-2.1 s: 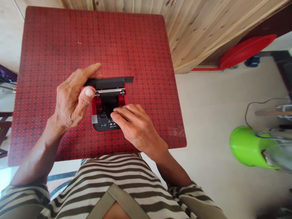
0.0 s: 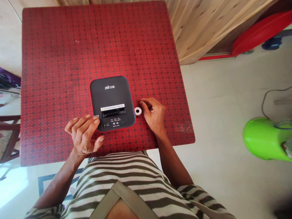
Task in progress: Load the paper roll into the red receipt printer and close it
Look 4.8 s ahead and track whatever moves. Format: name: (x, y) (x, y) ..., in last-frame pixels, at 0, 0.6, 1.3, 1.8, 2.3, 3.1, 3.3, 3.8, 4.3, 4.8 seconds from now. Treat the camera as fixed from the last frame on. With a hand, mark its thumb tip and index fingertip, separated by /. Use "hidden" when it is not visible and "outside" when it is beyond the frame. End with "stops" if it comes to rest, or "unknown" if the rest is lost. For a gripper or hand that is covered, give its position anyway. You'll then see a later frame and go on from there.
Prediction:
black paper roll with white ends: hidden hidden (111, 105) (110, 101) (109, 101) (108, 100) (108, 96) (106, 97) (148, 78) (137, 86)
left hand: (103, 138)/(99, 122) (99, 137)/(97, 121) (102, 137)/(98, 124) (101, 137)/(87, 117) (96, 135)/(89, 114) (95, 130)/(91, 109) (93, 129)/(90, 109) (94, 128)/(92, 107) (88, 125)/(89, 107) (88, 121)/(90, 105)
right hand: (141, 102)/(138, 103) (141, 102)/(138, 103) (145, 102)/(140, 101) (105, 93)/(103, 97) (105, 94)/(101, 96) (110, 94)/(102, 92) (111, 96)/(103, 94) (110, 98)/(101, 94) (140, 80)/(143, 74) (140, 94)/(144, 82)

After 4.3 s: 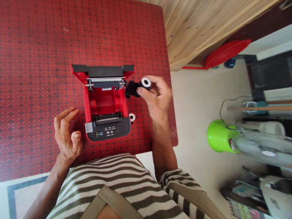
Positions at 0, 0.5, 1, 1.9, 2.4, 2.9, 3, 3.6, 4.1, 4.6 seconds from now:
red and black receipt printer: (106, 105) (106, 105) (106, 105) (106, 105) (106, 105) (106, 105) (106, 105) (106, 108) (106, 110) (108, 110)
black paper roll with white ends: (144, 85) (132, 91) stops
black paper roll with white ends: (131, 118) (131, 118) (135, 118) (103, 105) (103, 106) (106, 106) (106, 107) hidden hidden hidden
left hand: (77, 134)/(78, 112) (77, 130)/(79, 109) (74, 130)/(78, 109) (85, 137)/(84, 113) (76, 135)/(81, 113) (78, 142)/(67, 80) (96, 132)/(93, 66) (102, 136)/(111, 112) (111, 146)/(111, 116) (90, 147)/(87, 135)
right hand: (137, 86)/(140, 80) (134, 99)/(139, 87) (131, 123)/(131, 116) (109, 103)/(107, 108) (112, 105)/(99, 105) (109, 120)/(102, 123) (111, 123)/(104, 125) (113, 130)/(105, 128) (120, 129)/(114, 123) (136, 115)/(133, 123)

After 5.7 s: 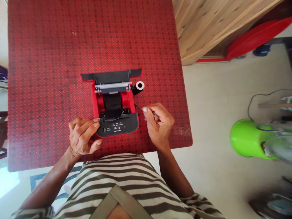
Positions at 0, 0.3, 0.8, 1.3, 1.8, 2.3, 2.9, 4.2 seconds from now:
black paper roll with white ends: (138, 88) (138, 88) (138, 88) (138, 88) (138, 88) (137, 86) (111, 103) (112, 101)
black paper roll with white ends: (113, 102) (110, 102) (109, 100) (157, 115) (138, 116) stops
left hand: (101, 140)/(98, 127) (100, 140)/(97, 128) (101, 141)/(97, 127) (99, 139)/(96, 127) (99, 138)/(94, 127) (102, 136)/(97, 123) (101, 140)/(96, 124) (88, 97)/(75, 38)
right hand: (144, 108)/(142, 115) (112, 100)/(109, 101) (112, 99)/(104, 97) (150, 120)/(156, 110) (137, 121)/(138, 110) (134, 91)/(134, 82) (115, 102)/(108, 104) (120, 119)/(115, 123)

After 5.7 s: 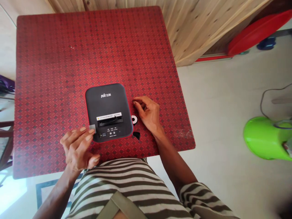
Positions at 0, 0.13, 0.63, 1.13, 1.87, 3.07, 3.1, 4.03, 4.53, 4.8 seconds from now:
red and black receipt printer: (109, 113) (109, 113) (109, 113) (107, 104) stops
black paper roll with white ends: hidden hidden hidden (108, 106) (106, 106) (132, 97) (132, 97) hidden hidden (132, 98)
black paper roll with white ends: (134, 120) (134, 120) (134, 120) (134, 120) (134, 120) (134, 120) (134, 120) (113, 112) (107, 107) (107, 107)
left hand: (97, 154)/(91, 134) (99, 152)/(94, 138) (101, 150)/(95, 134) (106, 146)/(94, 128) (104, 142)/(94, 133) (104, 140)/(93, 129) (104, 140)/(93, 129) (105, 141)/(94, 129) (104, 143)/(93, 133) (104, 143)/(93, 133)
right hand: (135, 102)/(132, 102) (135, 102)/(132, 102) (135, 102)/(132, 102) (135, 102)/(132, 102) (103, 100)/(102, 105) (129, 104)/(132, 95) (130, 105)/(133, 94) (116, 116)/(109, 115) (106, 103)/(105, 112) (107, 103)/(105, 109)

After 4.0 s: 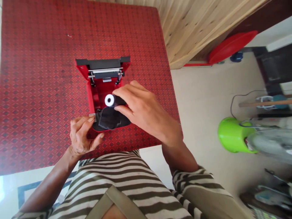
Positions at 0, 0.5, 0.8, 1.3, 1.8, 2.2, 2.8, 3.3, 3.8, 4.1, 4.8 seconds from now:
black paper roll with white ends: (114, 101) (105, 98) (105, 99) (106, 98) (108, 100) (109, 102) hidden hidden hidden (108, 108) (104, 97)
left hand: (104, 132)/(94, 119) (103, 134)/(94, 121) (103, 134)/(94, 121) (98, 137)/(89, 122) (80, 58)/(60, 9) (99, 91)/(103, 58) (116, 141)/(115, 104) (99, 142)/(92, 123) (99, 141)/(95, 121) (99, 138)/(94, 118) (100, 136)/(93, 123)
right hand: (117, 105)/(112, 103) (106, 94)/(104, 103) (106, 94)/(104, 101) (106, 113)/(104, 117) (115, 109)/(110, 112) (117, 120)/(108, 120) (122, 124)/(116, 118) (142, 103)/(140, 104) (141, 103)/(138, 104) (140, 103)/(138, 104) (104, 91)/(101, 94)

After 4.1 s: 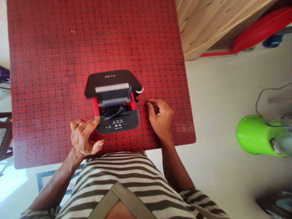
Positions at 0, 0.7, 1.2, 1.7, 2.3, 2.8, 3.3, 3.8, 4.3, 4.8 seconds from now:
black paper roll with white ends: (139, 91) (139, 91) (139, 91) (139, 91) (143, 87) (109, 103) (108, 98) (107, 97) (111, 100) (115, 105)
black paper roll with white ends: (113, 110) (109, 98) (152, 100) (137, 112) stops
left hand: (103, 141)/(98, 122) (105, 139)/(97, 127) (104, 137)/(97, 124) (104, 136)/(97, 121) (105, 136)/(96, 120) (104, 137)/(97, 122) (104, 140)/(96, 124) (104, 140)/(96, 125) (92, 129)/(82, 98) (111, 105)/(110, 69)
right hand: (148, 103)/(146, 104) (109, 91)/(105, 94) (144, 110)/(147, 98) (136, 117)/(134, 108) (137, 93)/(137, 86) (113, 102)/(109, 105) (111, 95)/(110, 101) (121, 110)/(100, 109) (116, 113)/(112, 117) (121, 120)/(113, 119)

